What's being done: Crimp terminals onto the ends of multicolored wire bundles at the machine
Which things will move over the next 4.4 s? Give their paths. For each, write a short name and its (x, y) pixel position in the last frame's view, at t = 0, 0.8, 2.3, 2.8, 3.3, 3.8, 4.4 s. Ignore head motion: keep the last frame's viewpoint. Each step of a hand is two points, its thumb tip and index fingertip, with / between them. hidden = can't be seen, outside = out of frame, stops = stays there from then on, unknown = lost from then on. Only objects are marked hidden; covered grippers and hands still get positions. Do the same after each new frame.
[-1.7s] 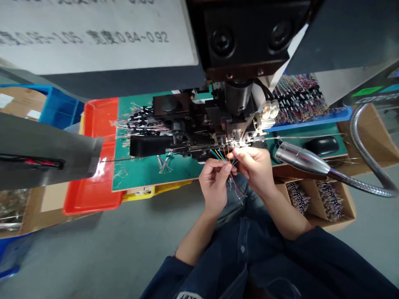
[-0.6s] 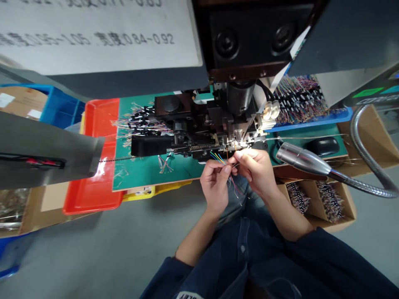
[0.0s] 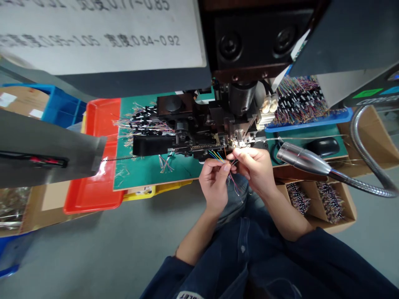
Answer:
multicolored wire bundle with black sleeve: (231, 173) (232, 174) (237, 175) (235, 174) (238, 174) (235, 174) (239, 174)
left hand: (227, 164)/(225, 167) (230, 164)/(226, 169) (235, 165)/(231, 171) (231, 164)/(228, 169) (234, 165)/(231, 170) (232, 164)/(229, 169) (237, 166)/(233, 170)

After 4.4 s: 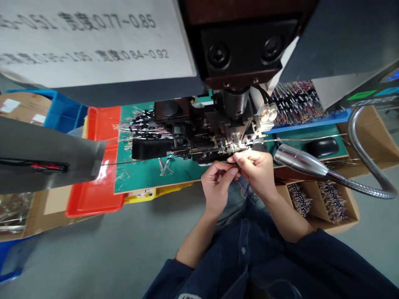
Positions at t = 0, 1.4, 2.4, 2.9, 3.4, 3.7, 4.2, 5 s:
multicolored wire bundle with black sleeve: (238, 176) (242, 186) (323, 94) (320, 91) hidden hidden hidden hidden
multicolored wire bundle with black sleeve: (166, 166) (166, 166) (166, 166) (166, 166) (166, 166) (166, 166) (205, 189) (232, 202)
left hand: (235, 167)/(232, 172) (242, 178)/(235, 179) (249, 194)/(245, 191) (231, 188)/(227, 185) (173, 166)/(160, 162) (167, 176)/(165, 177) (215, 209)/(209, 207) (226, 188)/(222, 190)
right hand: (232, 153)/(227, 162) (238, 198)/(237, 190) (332, 93)/(327, 98) (320, 92)/(320, 102) (341, 90)/(331, 96) (299, 165)/(292, 158) (203, 198)/(206, 203) (229, 196)/(237, 197)

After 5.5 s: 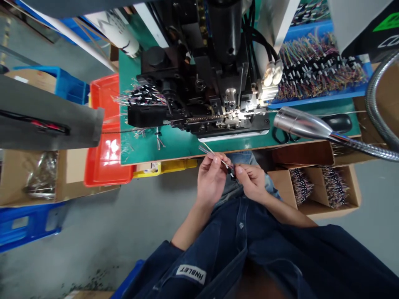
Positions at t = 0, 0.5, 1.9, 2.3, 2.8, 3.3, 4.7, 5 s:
multicolored wire bundle with black sleeve: (228, 169) (239, 171) (238, 167) (240, 171) (235, 165) (232, 157) (235, 147) (234, 150)
left hand: (218, 157)/(218, 161) (240, 170)/(236, 168) (239, 162)/(235, 165) (241, 169)/(235, 170) (236, 157)/(231, 159) (231, 149)/(227, 152) (229, 140)/(227, 143) (232, 143)/(229, 145)
right hand: (238, 167)/(244, 183) (233, 162)/(236, 166) (237, 162)/(233, 156) (238, 149)/(236, 153) (237, 150)/(230, 144) (234, 148)/(228, 138) (230, 122)/(226, 135) (229, 127)/(225, 137)

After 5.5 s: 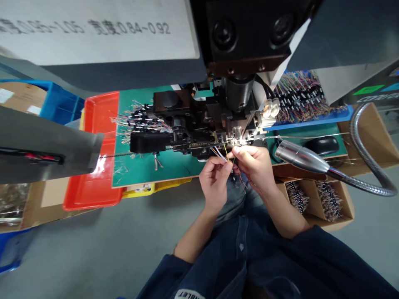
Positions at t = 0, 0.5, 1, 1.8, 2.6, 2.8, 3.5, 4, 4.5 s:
right hand: (232, 147)/(227, 158) (230, 152)/(225, 160) (232, 146)/(227, 157) (232, 149)/(226, 158) (226, 153)/(224, 159) (230, 150)/(227, 160) (230, 149)/(224, 156) (232, 147)/(225, 157) (228, 150)/(223, 157)

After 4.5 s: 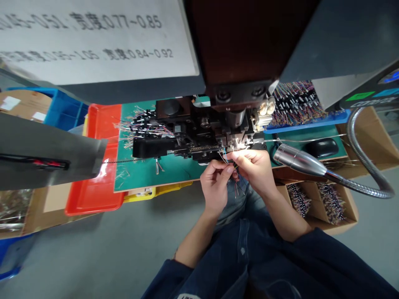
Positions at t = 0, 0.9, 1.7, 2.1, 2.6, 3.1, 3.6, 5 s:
multicolored wire bundle with black sleeve: (234, 172) (234, 172) (234, 172) (234, 171) (235, 172) (234, 172) (236, 173) (268, 190)
left hand: (231, 166)/(228, 171) (231, 165)/(227, 171) (231, 165)/(228, 171) (231, 165)/(229, 171) (231, 166)/(230, 172) (230, 165)/(228, 170) (233, 167)/(230, 171) (272, 193)/(262, 186)
right hand: (228, 154)/(223, 160) (233, 149)/(227, 161) (231, 150)/(226, 162) (230, 151)/(225, 161) (232, 151)/(227, 161) (232, 150)/(227, 162) (231, 151)/(226, 162) (274, 200)/(270, 203)

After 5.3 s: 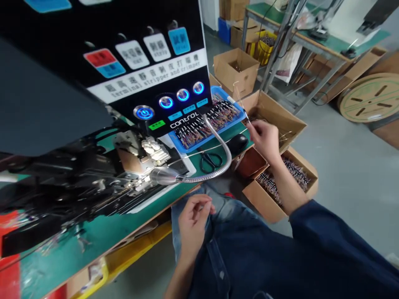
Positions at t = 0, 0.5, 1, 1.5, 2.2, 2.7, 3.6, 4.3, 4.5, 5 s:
multicolored wire bundle with black sleeve: (246, 117) (227, 103) hidden hidden hidden hidden hidden hidden hidden hidden
multicolored wire bundle with black sleeve: (80, 238) (80, 238) (80, 238) (106, 239) (143, 238) (151, 252) (160, 233) (162, 223) (160, 221) (157, 226)
pile of multicolored wire bundles: outside outside outside (37, 246) (52, 226) stops
left hand: (208, 203)/(208, 203) (134, 221)/(129, 223) (100, 241)/(102, 248) (92, 242)/(92, 231) (76, 265)/(69, 258) (140, 241)/(140, 237) (153, 224)/(156, 227) (164, 222)/(162, 223) (160, 222)/(160, 223) (162, 223)/(162, 226)
right hand: (246, 124)/(246, 133) (229, 102)/(227, 103) (219, 179)/(214, 177) (105, 255)/(117, 263) (161, 255)/(176, 255) (171, 273)/(168, 252) (143, 224)/(158, 226) (147, 223)/(158, 221) (151, 223)/(155, 218) (152, 206)/(146, 208)

